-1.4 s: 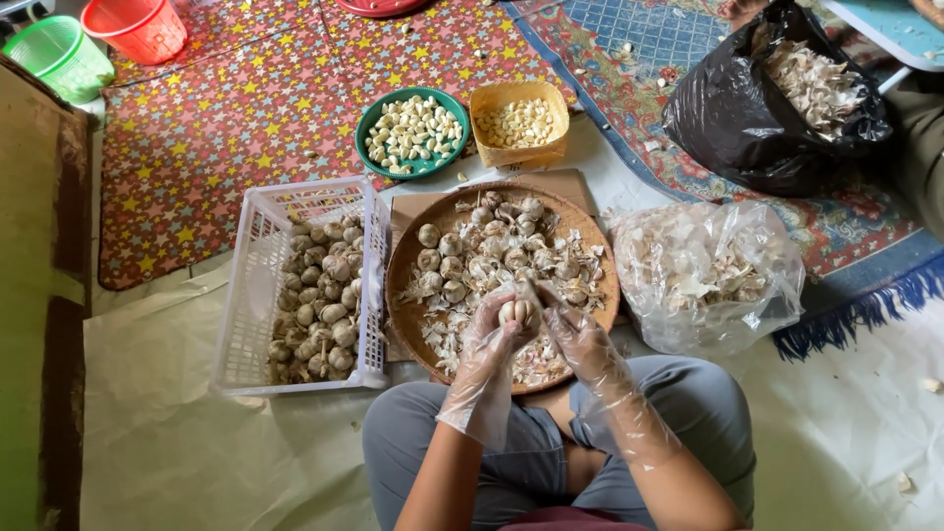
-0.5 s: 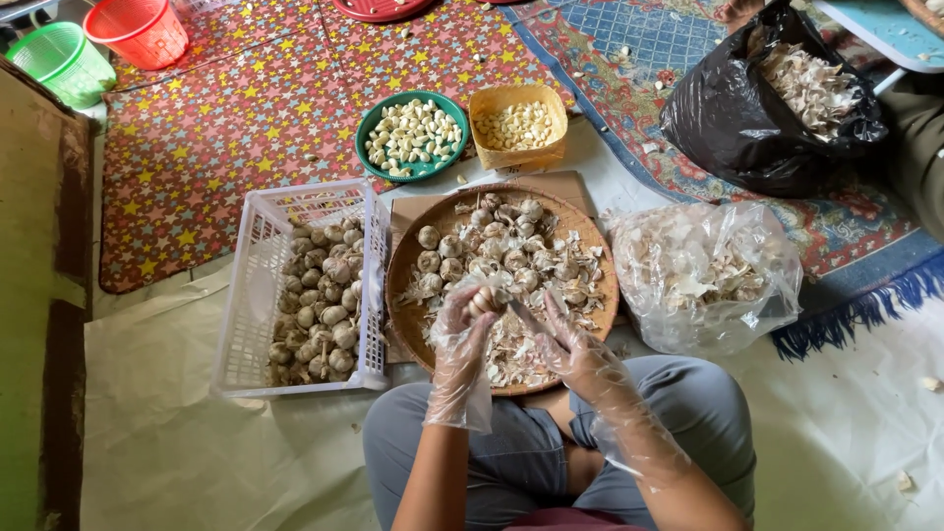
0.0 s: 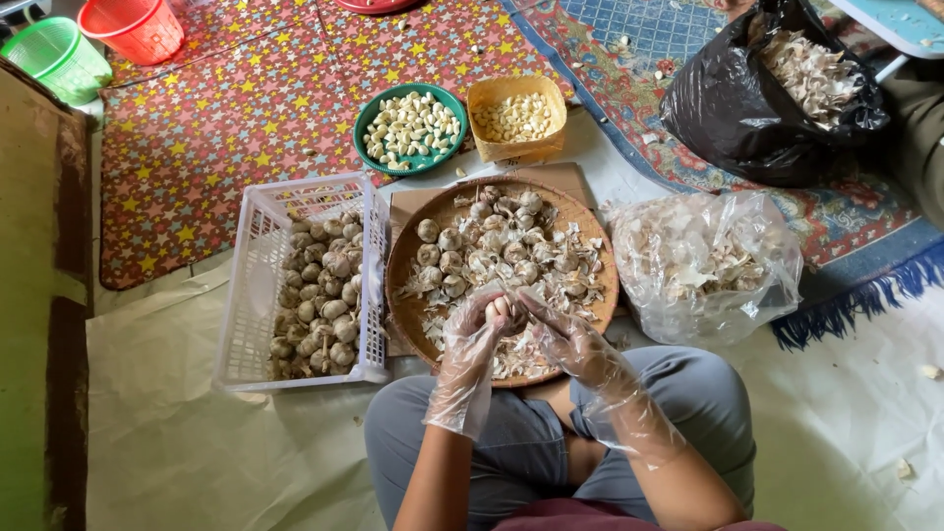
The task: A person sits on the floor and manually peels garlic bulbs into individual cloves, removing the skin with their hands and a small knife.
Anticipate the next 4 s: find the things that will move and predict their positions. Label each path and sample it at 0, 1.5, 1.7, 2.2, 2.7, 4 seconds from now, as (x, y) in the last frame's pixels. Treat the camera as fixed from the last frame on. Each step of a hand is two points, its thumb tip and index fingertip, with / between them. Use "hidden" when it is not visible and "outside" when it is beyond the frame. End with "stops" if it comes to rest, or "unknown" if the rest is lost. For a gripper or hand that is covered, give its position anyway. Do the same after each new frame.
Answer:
small black-handled knife: (525, 299) (538, 301) (529, 304) (558, 290) (525, 327) (579, 287)
garlic bulb: (500, 308) (497, 310) (502, 311) (492, 310) (485, 291) (504, 322)
left hand: (510, 316)/(506, 294) (490, 315)/(492, 302) (493, 312)/(501, 299) (484, 313)/(486, 287) (496, 313)/(476, 289) (502, 333)/(490, 309)
right hand: (536, 336)/(521, 292) (562, 338)/(541, 284) (542, 341)/(522, 294) (555, 287)/(536, 296) (538, 353)/(541, 296) (566, 300)/(568, 296)

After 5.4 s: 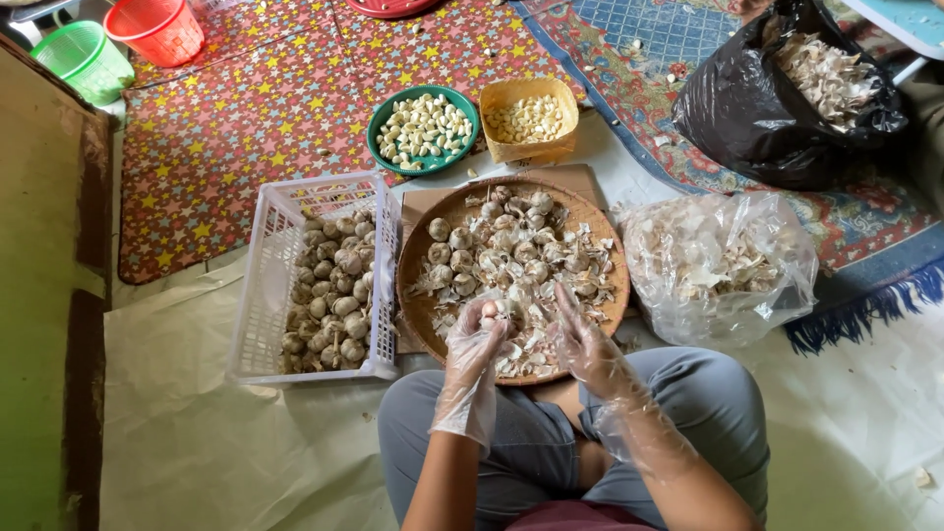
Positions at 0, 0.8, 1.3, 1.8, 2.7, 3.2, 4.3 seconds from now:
small black-handled knife: (559, 313) (538, 309) (522, 337) (524, 335) (524, 311) (566, 306) (548, 317)
garlic bulb: (494, 314) (484, 308) (475, 303) (480, 305) (506, 320) (504, 310) (497, 306)
left hand: (511, 321)/(500, 311) (500, 316)/(486, 297) (501, 315)/(478, 287) (506, 314)/(492, 293) (532, 338)/(524, 312) (519, 328)/(500, 300) (497, 321)/(484, 287)
right hand: (553, 329)/(551, 280) (539, 330)/(524, 301) (536, 358)/(523, 314) (529, 351)/(527, 305) (541, 337)/(525, 318) (558, 339)/(570, 285) (561, 344)/(550, 300)

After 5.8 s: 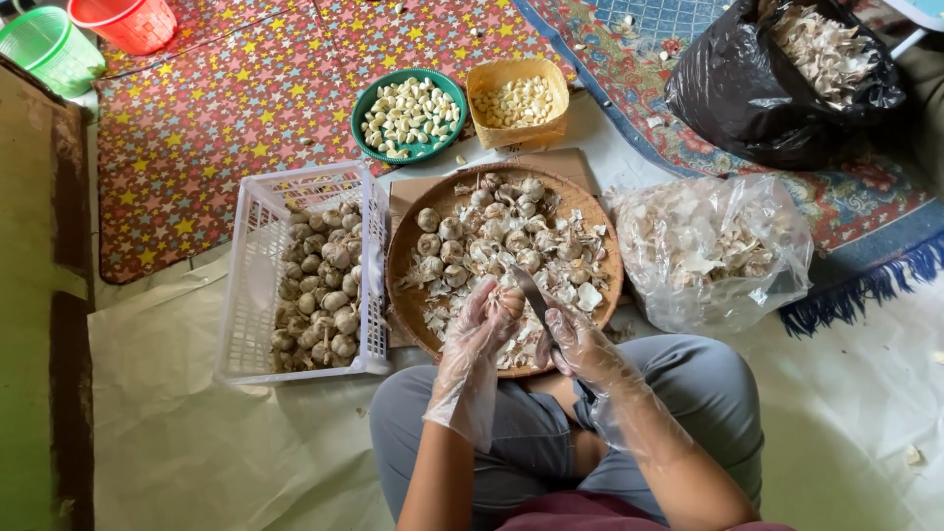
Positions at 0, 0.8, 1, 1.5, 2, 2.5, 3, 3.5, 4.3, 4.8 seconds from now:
small black-handled knife: (537, 302) (516, 297) (519, 297) (523, 302) (538, 299) (521, 306) (514, 304) (515, 303) (526, 308) (526, 298)
garlic bulb: (506, 301) (510, 315) (512, 314) (517, 325) (512, 320) (511, 324) (518, 333) (518, 336) (519, 328) (519, 322)
left hand: (478, 314)/(492, 285) (483, 292)/(512, 291) (492, 292)/(518, 300) (526, 310)/(524, 304) (505, 296)/(523, 300) (490, 286)/(515, 298) (544, 311)/(531, 318) (539, 313)/(530, 299) (517, 308)/(526, 296) (515, 313)/(522, 290)
right hand: (554, 312)/(536, 299) (527, 318)/(529, 305) (543, 318)/(538, 313) (539, 318)/(531, 328) (542, 311)/(537, 320) (535, 331)/(533, 322) (527, 327)/(532, 327) (529, 317)/(520, 321) (527, 307)/(519, 321) (538, 322)/(534, 300)

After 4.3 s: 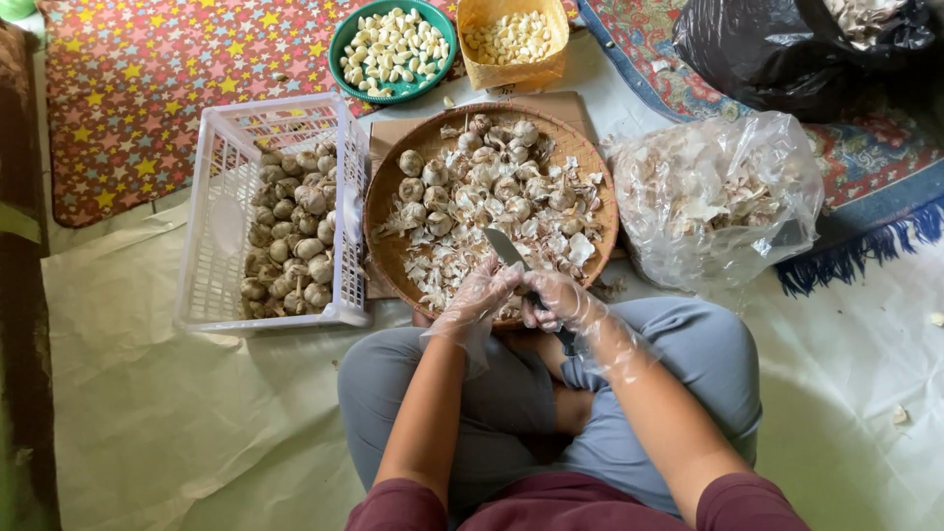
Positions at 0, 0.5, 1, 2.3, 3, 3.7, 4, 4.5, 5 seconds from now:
small black-handled knife: (522, 271) (521, 261) (511, 264) (527, 267) (540, 251) (545, 292) (549, 299) (528, 271) (513, 257)
left hand: (512, 271)/(521, 258) (511, 277)/(519, 253) (519, 266)/(516, 276) (511, 268)/(519, 285) (537, 265)/(536, 264) (497, 286)/(492, 281) (496, 280)/(485, 278) (541, 281)/(530, 281) (538, 279)/(531, 279)
right hand: (523, 270)/(514, 285) (533, 286)/(530, 263) (533, 290)/(526, 282) (499, 275)/(523, 279) (524, 265)/(538, 269) (520, 286)/(532, 289) (534, 304)/(541, 296) (541, 292)/(538, 285) (530, 298)/(520, 279)

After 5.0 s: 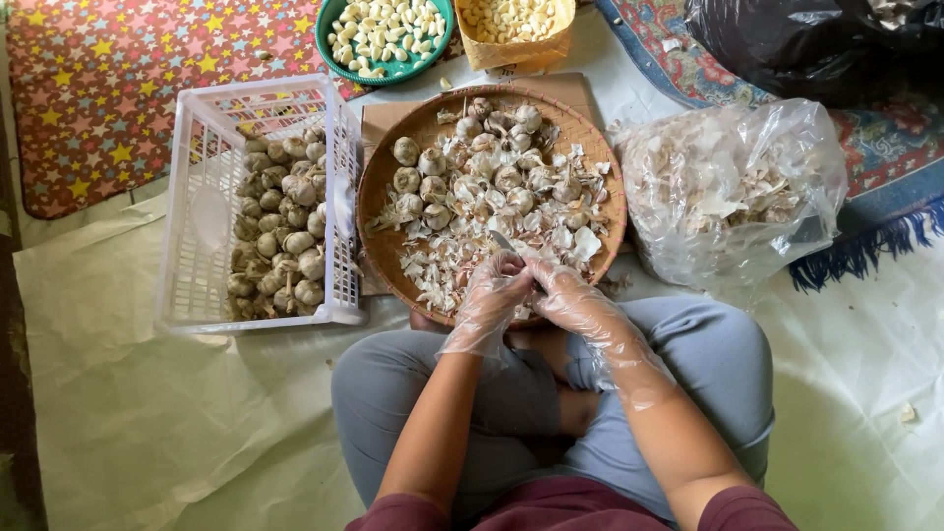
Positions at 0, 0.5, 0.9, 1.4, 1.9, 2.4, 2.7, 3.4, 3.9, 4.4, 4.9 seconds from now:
small black-handled knife: (512, 249) (526, 246) (535, 242) (592, 212) (527, 246) (519, 248) (511, 237) (550, 222) (519, 241) (521, 244) (555, 224)
garlic clove: hidden hidden hidden hidden hidden hidden (493, 252) (509, 248) (519, 259) (518, 265) (523, 253)
left hand: (538, 271)/(531, 271) (525, 266)/(521, 256) (527, 269)/(532, 249) (480, 245)/(490, 237) (480, 251)/(488, 243) (492, 254)/(500, 247) (504, 256)/(508, 251) (514, 239)/(518, 241) (520, 255)/(523, 260) (509, 257)/(512, 266) (515, 253)/(529, 258)
right hand: (529, 292)/(519, 272) (533, 272)/(526, 245) (535, 268)/(539, 263) (563, 238)/(570, 237) (517, 275)/(526, 260) (530, 246)/(533, 240) (537, 243)/(537, 246) (550, 229)/(542, 255) (536, 278)/(528, 245) (528, 270)/(527, 244) (554, 244)/(546, 230)

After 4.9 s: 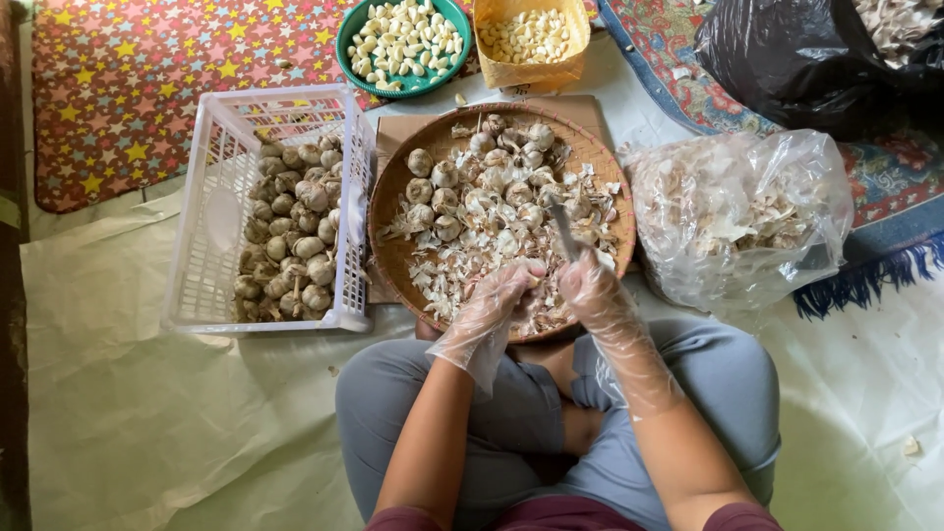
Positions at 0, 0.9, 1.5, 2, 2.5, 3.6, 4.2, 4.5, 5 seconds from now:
small black-handled knife: (566, 240) (539, 260) (543, 245) (526, 258) (524, 254) (518, 258) (520, 258) (520, 260) (537, 255)
garlic clove: (535, 268) (534, 281) (534, 291) (516, 265) (522, 268) (516, 268) (516, 271) (519, 272) (525, 276)
left hand: (527, 268)/(541, 273) (537, 278)/(541, 290) (537, 293)/(531, 280) (523, 269)/(512, 255) (524, 274)/(518, 261) (518, 277)/(513, 261) (520, 279)/(512, 266) (521, 279)/(512, 267) (526, 279)/(526, 262)
right hand: (565, 260)/(558, 246) (557, 282)/(550, 261) (551, 272)/(553, 253) (538, 294)/(531, 256) (531, 292)/(534, 266) (530, 290)/(537, 264) (524, 294)/(530, 270) (521, 299)/(532, 262) (544, 289)/(545, 263)

